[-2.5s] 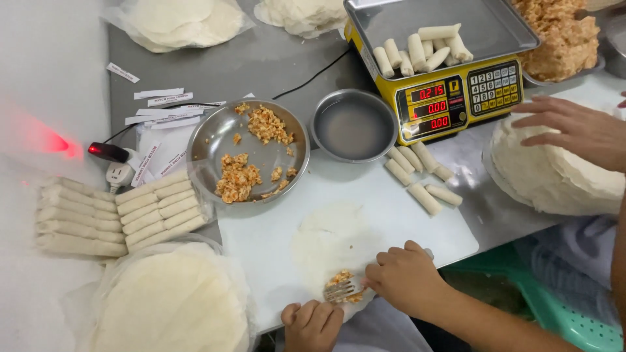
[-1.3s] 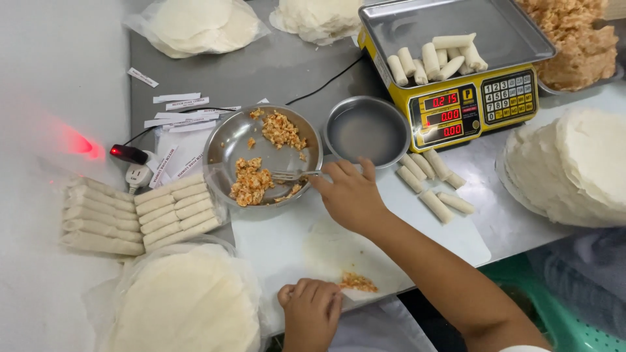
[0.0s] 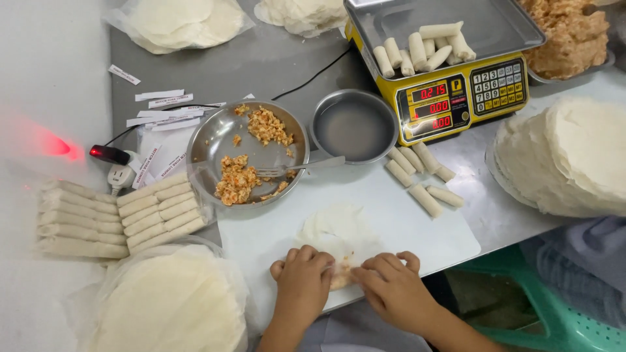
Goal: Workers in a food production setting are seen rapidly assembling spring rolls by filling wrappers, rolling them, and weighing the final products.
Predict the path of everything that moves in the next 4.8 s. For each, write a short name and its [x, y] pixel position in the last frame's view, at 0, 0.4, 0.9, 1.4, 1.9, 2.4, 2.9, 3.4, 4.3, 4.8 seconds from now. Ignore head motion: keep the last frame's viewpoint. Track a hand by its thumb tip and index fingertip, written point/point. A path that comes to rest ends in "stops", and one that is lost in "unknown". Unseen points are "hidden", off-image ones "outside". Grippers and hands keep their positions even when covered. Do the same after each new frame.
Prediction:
metal fork: [300, 166] [300, 166] [299, 172] [367, 243] [375, 264] [337, 195] [296, 169] stops
left hand: [328, 271]/[334, 266] [336, 297]/[342, 310] [327, 294]/[336, 302] [335, 293]/[338, 307] [338, 299]/[342, 304] [333, 297]/[338, 304] [330, 276]/[333, 276] [336, 282]/[331, 266] [319, 287]/[318, 280] [326, 303]/[322, 278]
right hand: [369, 284]/[354, 275] [329, 205]/[317, 192] [319, 171]/[300, 172] [401, 252]/[385, 242] [406, 276]/[387, 264] [365, 202]/[350, 194] [323, 195]/[300, 185] [350, 289]/[337, 269] [366, 274]/[360, 263] [368, 297]/[355, 271]

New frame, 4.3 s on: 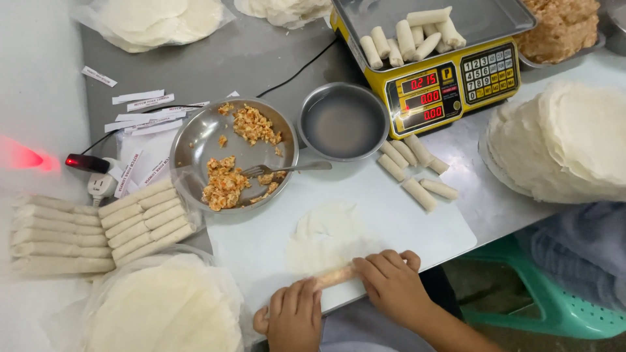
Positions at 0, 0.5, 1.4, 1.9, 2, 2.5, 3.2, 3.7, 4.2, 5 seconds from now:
spring roll wrapper with filling: [331, 260] [331, 257] [341, 252] [340, 255] [337, 260] [346, 253] [337, 252] [341, 257] [345, 248] [345, 251]
left hand: [316, 289]/[314, 282] [324, 303]/[318, 278] [334, 284]/[336, 277] [332, 286]/[337, 275] [331, 286]/[337, 274] [332, 289]/[339, 276] [331, 287]/[340, 271] [332, 290]/[337, 271] [334, 290]/[337, 272] [332, 295]/[337, 280]
right hand: [363, 272]/[357, 262] [365, 294]/[351, 269] [364, 282]/[340, 272] [320, 230]/[304, 209] [318, 239]/[303, 213] [348, 196]/[336, 181] [331, 258]/[310, 235] [327, 230]/[311, 209] [359, 215]/[357, 215] [387, 275]/[378, 271]

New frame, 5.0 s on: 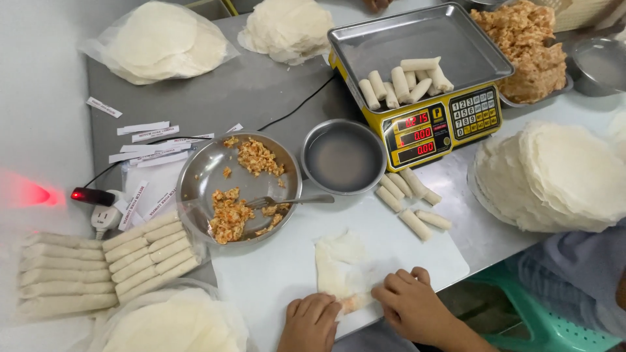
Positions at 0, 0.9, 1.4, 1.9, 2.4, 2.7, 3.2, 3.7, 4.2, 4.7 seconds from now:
spring roll wrapper with filling: [346, 279] [337, 280] [336, 270] [334, 266] stops
left hand: [335, 323]/[340, 308] [337, 319]/[335, 301] [329, 288]/[332, 288] [323, 284]/[327, 273] [324, 286]/[327, 265] [320, 282]/[327, 265] [321, 279]/[327, 264] [317, 280]/[329, 263] [318, 278]/[330, 263] [321, 277]/[336, 259]
right hand: [388, 302]/[378, 298] [351, 314]/[337, 304] [352, 287]/[340, 287] [348, 285]/[339, 278] [346, 276]/[338, 263] [370, 264]/[363, 252] [386, 266]/[371, 266] [368, 251]/[352, 258] [342, 255]/[336, 254] [364, 240]/[345, 234]

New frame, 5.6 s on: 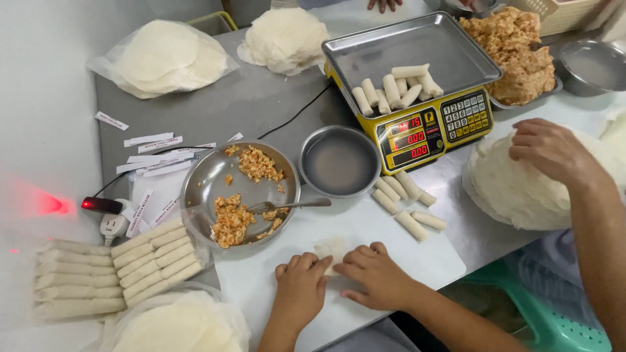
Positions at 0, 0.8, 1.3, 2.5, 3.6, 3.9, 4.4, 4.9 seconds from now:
spring roll wrapper with filling: [331, 265] [327, 258] [327, 248] [353, 336] [350, 321] [358, 305] [346, 273] [343, 278]
left hand: [323, 278]/[332, 260] [319, 270]/[323, 252] [315, 249]/[323, 242] [347, 335]/[350, 325] [355, 331]/[358, 302] [348, 305]/[366, 288] [324, 272]/[335, 248] [348, 287]/[350, 253]
right hand: [345, 284]/[337, 268] [337, 266]/[332, 249] [344, 242]/[331, 241] [361, 334]/[357, 326] [360, 317]/[352, 317] [363, 306]/[353, 299] [348, 294]/[346, 269] [357, 296]/[354, 278]

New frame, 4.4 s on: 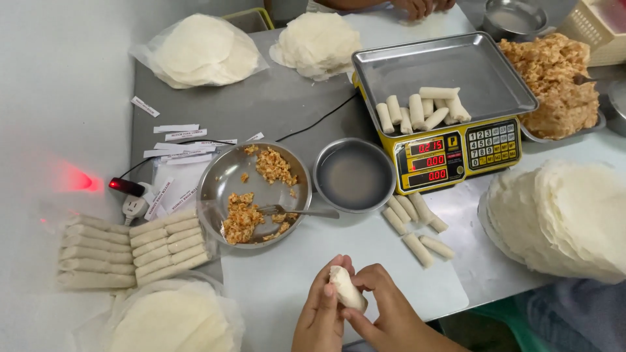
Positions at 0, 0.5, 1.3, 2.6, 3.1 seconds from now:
spring roll wrapper with filling: [347, 289] [343, 296] [366, 339] [358, 332] [350, 309]
left hand: [326, 285]/[340, 261] [346, 307]/[353, 271] [346, 319]/[395, 340] [354, 325]/[373, 332] [343, 300]/[367, 302]
right hand: [346, 311]/[347, 285] [354, 315]/[354, 297] [390, 327]/[384, 330] [368, 332]/[365, 324] [386, 288]/[359, 280]

